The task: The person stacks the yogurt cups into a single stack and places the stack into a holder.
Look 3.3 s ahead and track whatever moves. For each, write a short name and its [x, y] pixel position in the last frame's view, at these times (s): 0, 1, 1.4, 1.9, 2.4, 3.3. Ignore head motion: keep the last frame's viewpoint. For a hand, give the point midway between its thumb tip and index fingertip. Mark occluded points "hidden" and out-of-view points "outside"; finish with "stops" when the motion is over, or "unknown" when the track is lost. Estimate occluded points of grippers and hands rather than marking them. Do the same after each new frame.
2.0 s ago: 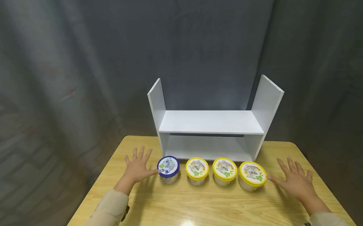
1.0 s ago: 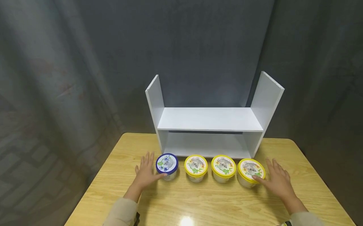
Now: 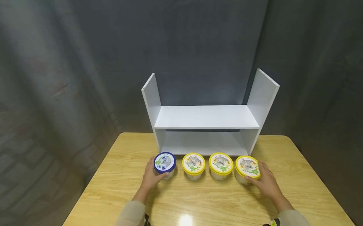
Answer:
yogurt cup with yellow lid: [247, 170] [247, 170] [247, 169] [249, 170] [250, 165] [225, 156]
right hand: [257, 171] [255, 170] [255, 171] [258, 171] [260, 165] [233, 156]

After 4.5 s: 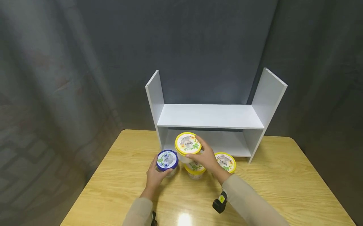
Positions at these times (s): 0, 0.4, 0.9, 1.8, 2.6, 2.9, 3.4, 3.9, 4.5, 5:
yogurt cup with yellow lid: [188, 148] [181, 147] [173, 147] [167, 150] stops
right hand: [193, 146] [185, 146] [178, 145] [172, 148] [170, 148] [173, 147] [181, 145] [194, 147] [215, 152] [226, 156]

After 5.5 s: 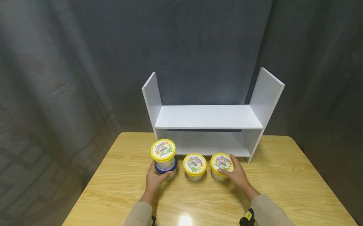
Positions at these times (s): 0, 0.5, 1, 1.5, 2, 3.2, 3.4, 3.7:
yogurt cup with yellow lid: [221, 167] [221, 167] [221, 167] [221, 163] [220, 156] [193, 144] [187, 141] [180, 140]
right hand: [228, 163] [227, 167] [227, 167] [228, 161] [227, 155] [200, 141] [194, 139] [186, 137]

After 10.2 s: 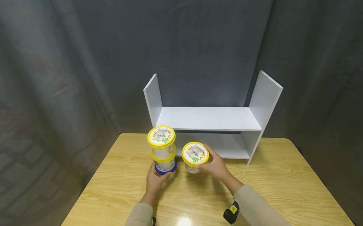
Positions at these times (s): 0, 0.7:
yogurt cup with yellow lid: [195, 158] [194, 141]
right hand: [202, 157] [202, 139]

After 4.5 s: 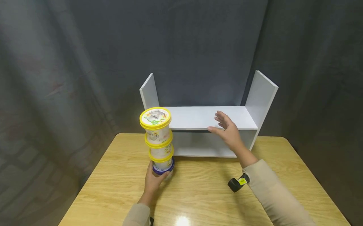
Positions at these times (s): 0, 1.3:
right hand: [216, 119] [271, 117]

